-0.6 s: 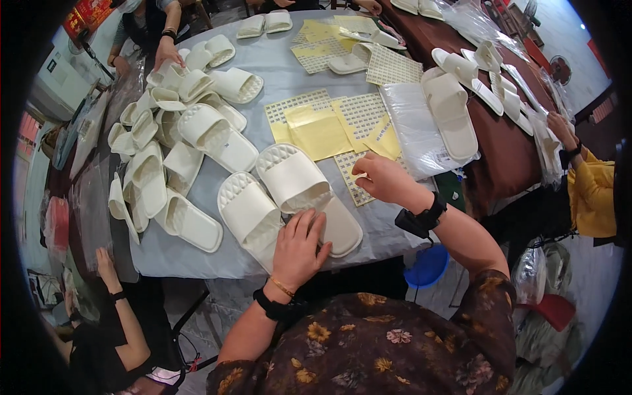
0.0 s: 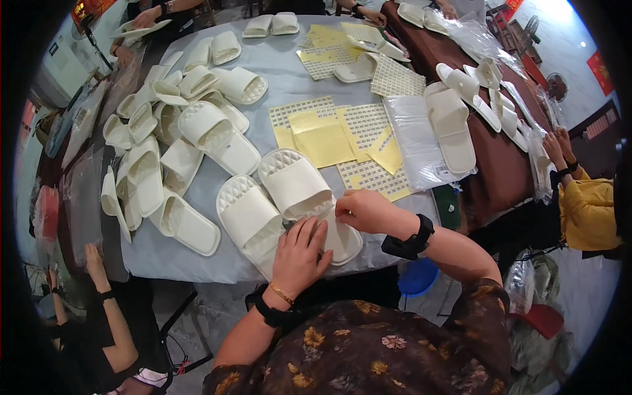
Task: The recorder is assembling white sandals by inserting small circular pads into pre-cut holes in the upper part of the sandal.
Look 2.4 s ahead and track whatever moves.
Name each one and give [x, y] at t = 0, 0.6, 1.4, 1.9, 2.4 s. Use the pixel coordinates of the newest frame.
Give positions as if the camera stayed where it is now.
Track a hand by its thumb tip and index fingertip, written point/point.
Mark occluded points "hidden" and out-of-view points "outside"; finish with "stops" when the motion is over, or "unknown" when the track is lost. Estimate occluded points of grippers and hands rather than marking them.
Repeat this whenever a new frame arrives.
small size sticker: hidden hidden [383, 143] [337, 213] [326, 218]
right hand: [344, 214]/[343, 211] [385, 151]/[384, 148] [383, 152]/[385, 148] [341, 215]/[343, 211] [331, 218]/[332, 216]

